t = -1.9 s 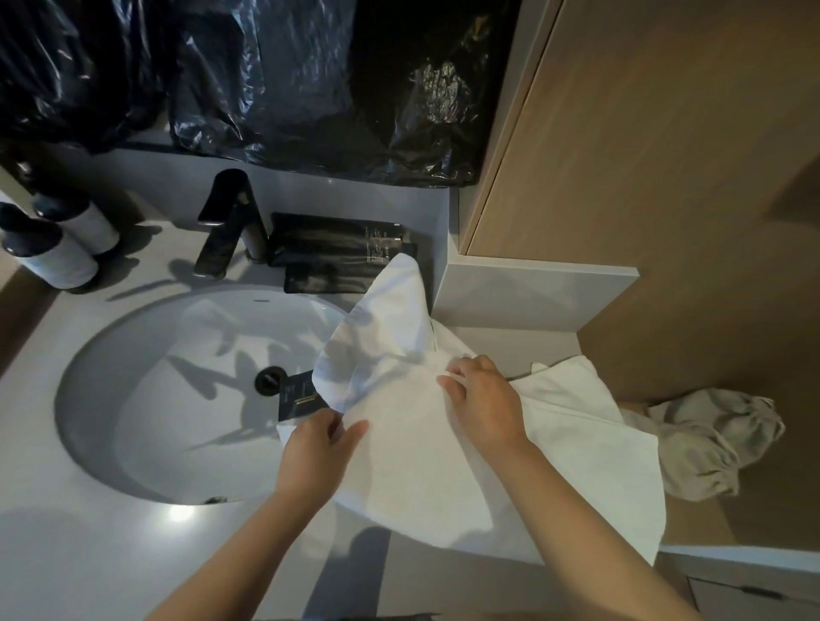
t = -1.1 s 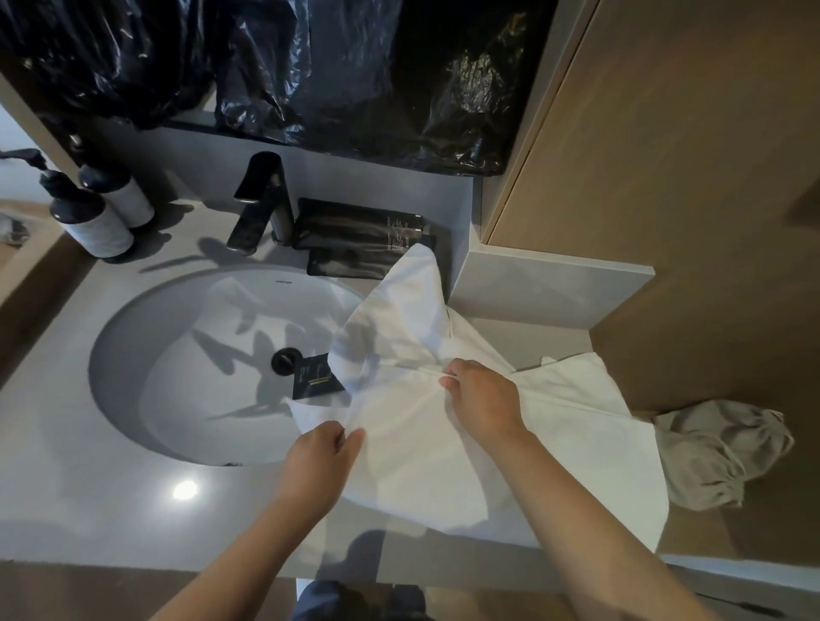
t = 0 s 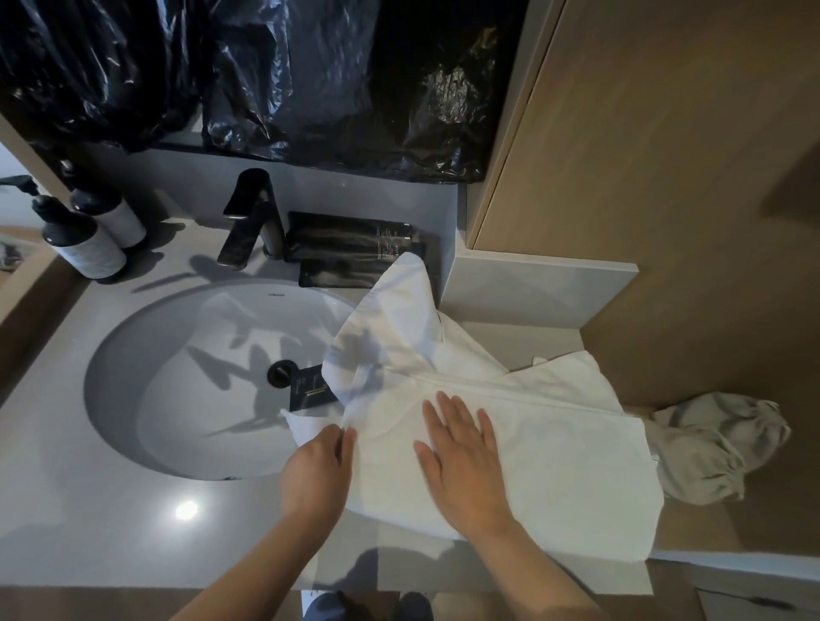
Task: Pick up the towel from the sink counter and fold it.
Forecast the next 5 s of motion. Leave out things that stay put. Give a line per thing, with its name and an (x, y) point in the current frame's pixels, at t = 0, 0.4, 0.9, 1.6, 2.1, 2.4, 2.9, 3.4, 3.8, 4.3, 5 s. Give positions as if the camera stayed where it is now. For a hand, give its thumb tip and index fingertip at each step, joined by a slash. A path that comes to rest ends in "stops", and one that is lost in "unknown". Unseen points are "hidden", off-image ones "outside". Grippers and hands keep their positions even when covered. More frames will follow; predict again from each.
white terry hand towel: (512, 464) (506, 467) (514, 468) (490, 465) (461, 440) (480, 436) (481, 447) (488, 462) (475, 472) (573, 499) outside
left hand: (346, 428)/(337, 462) (344, 426)/(335, 457) (361, 385)/(354, 403) (426, 428)/(435, 419) (513, 519)/(542, 465) (516, 530)/(539, 450) (572, 508)/(583, 441) (598, 576)/(604, 504) (606, 529)/(601, 470) (637, 460)/(637, 437) unknown
right hand: (420, 438)/(426, 398) (404, 438)/(414, 393) (424, 441)/(435, 397) (565, 460)/(581, 433) (615, 554)/(620, 548) (623, 532)/(630, 549) (647, 545)/(652, 559) (685, 545)/(685, 564) (716, 495)/(717, 484) (807, 526)/(798, 498) unknown

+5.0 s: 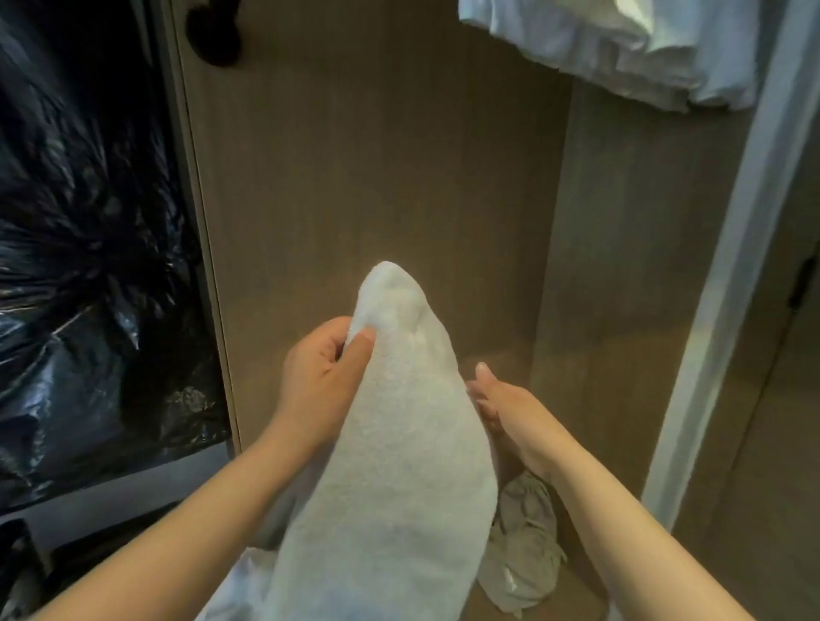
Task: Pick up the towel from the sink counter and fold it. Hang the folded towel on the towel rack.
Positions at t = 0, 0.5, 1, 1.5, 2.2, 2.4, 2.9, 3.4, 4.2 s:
white terry hand towel: (397, 499) (421, 364) (458, 305) (445, 143) outside outside outside outside outside
left hand: (370, 325)/(362, 364) (378, 190)/(378, 233) (359, 125)/(350, 177) outside outside outside outside outside outside
right hand: (475, 361)/(453, 387) (510, 260)/(485, 275) (549, 165)/(541, 188) outside outside outside outside outside outside

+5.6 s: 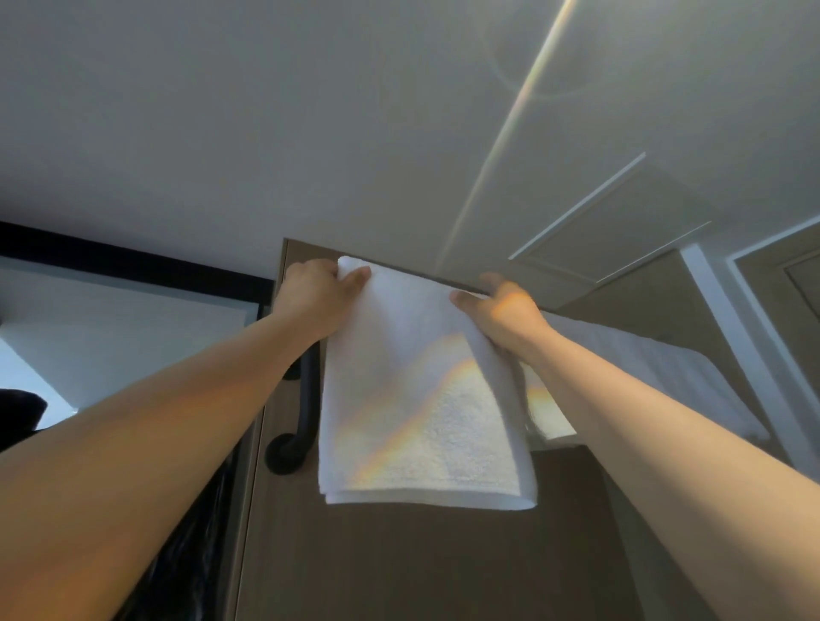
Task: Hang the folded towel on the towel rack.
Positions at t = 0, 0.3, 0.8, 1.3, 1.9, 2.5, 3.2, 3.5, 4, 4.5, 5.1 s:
white terry hand towel: (420, 384) (419, 386) (429, 389) (423, 336) (420, 343) (428, 347) (425, 357) (425, 360) (422, 359) (414, 357) (412, 357)
left hand: (362, 263)/(340, 298) (364, 264)/(343, 296) (372, 307)/(362, 327) (365, 256)/(333, 278) (364, 258)/(334, 292) (399, 331)/(384, 357) (385, 405)/(388, 432) (371, 412)/(374, 435) (382, 395)/(376, 421) (375, 416)/(375, 418) (371, 414)/(362, 424)
right hand: (454, 286)/(476, 275) (471, 327)/(497, 353) (483, 325)/(507, 349) (473, 273)/(483, 290) (457, 272)/(477, 290) (494, 311)/(490, 311) (468, 331)/(485, 320) (473, 363)/(476, 381) (467, 415)/(467, 417) (459, 402)/(456, 401) (451, 396)/(448, 396)

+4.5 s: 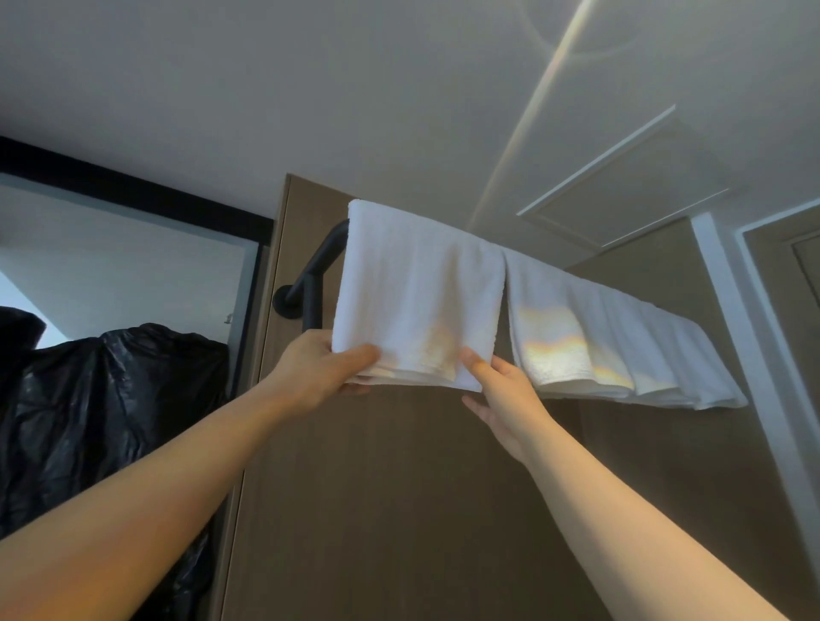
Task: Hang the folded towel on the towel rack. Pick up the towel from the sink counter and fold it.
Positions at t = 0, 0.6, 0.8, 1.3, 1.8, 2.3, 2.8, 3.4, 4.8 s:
left hand: (378, 351)/(377, 353) (374, 349)/(364, 359) (381, 288)/(361, 298) (378, 290)/(366, 286) (375, 303)/(359, 283) (378, 306)/(360, 290) (382, 323)/(366, 304) (376, 388)/(362, 373) unknown
right hand: (460, 345)/(456, 346) (455, 337)/(449, 339) (455, 347)/(454, 351) (467, 366)/(465, 386) (463, 335)/(467, 342) (435, 264)/(444, 228) (417, 232)/(435, 224) (417, 411)/(418, 370) unknown

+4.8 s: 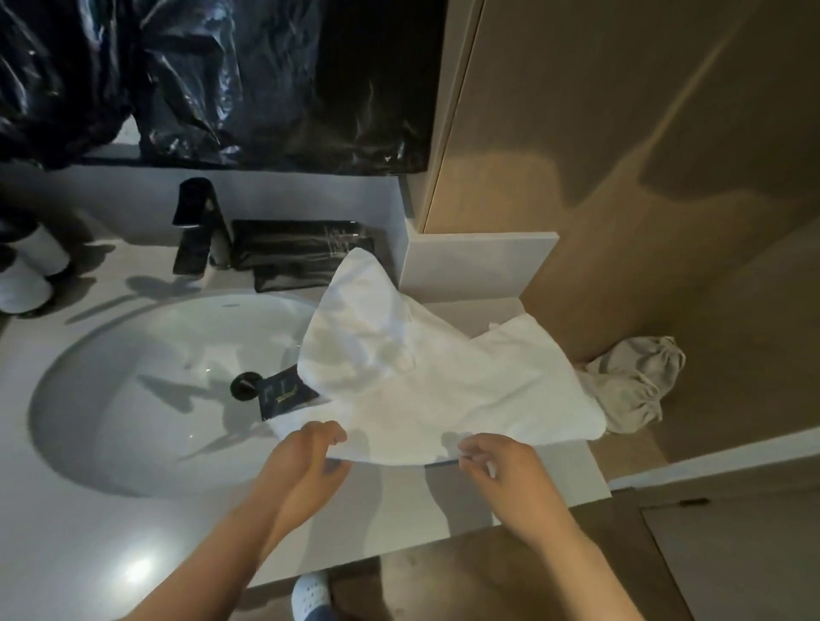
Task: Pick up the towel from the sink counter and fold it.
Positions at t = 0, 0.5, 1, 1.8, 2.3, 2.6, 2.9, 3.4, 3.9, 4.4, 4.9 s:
white hemmed towel with label: (429, 382) (429, 382) (420, 384) (433, 395) (426, 411) (449, 414) (541, 364) (638, 310) (603, 317) (631, 311) (633, 311)
left hand: (347, 450)/(347, 428) (328, 427)/(320, 393) (385, 434)/(383, 434) (355, 506)/(347, 486) (361, 452)/(358, 449) (384, 372)/(387, 368) (422, 211)/(432, 214) outside outside outside outside
right hand: (462, 456)/(455, 441) (426, 453)/(417, 441) (456, 441)/(447, 421) (398, 482)/(378, 452) (472, 442)/(477, 441) (548, 384)/(572, 405) (667, 254)/(662, 268) outside outside outside outside

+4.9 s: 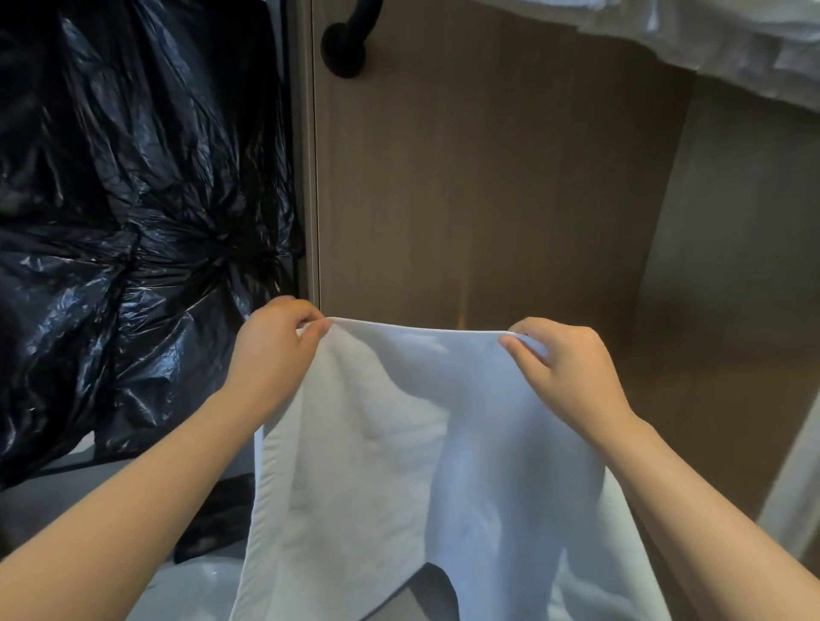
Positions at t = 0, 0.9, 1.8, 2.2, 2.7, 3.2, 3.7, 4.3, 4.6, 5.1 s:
white hemmed towel with label: (436, 487) (428, 507) (429, 497) (434, 488) (426, 459) (440, 464) (432, 550) outside outside outside
left hand: (321, 317)/(324, 327) (414, 354)/(416, 375) (337, 317)/(335, 329) (327, 311)/(326, 322) (326, 307)/(323, 319) (345, 302)/(341, 319) (400, 378)/(393, 390) (362, 520)/(337, 504) (347, 538)/(347, 540) (344, 537)/(351, 536)
right hand: (505, 334)/(504, 341) (434, 340)/(431, 354) (506, 383)/(558, 405) (543, 356)/(586, 381) (584, 334)/(592, 348) (586, 313)/(569, 316) (514, 404)/(497, 416) (475, 528)/(463, 540) (443, 566)/(440, 559) (436, 530)/(437, 535)

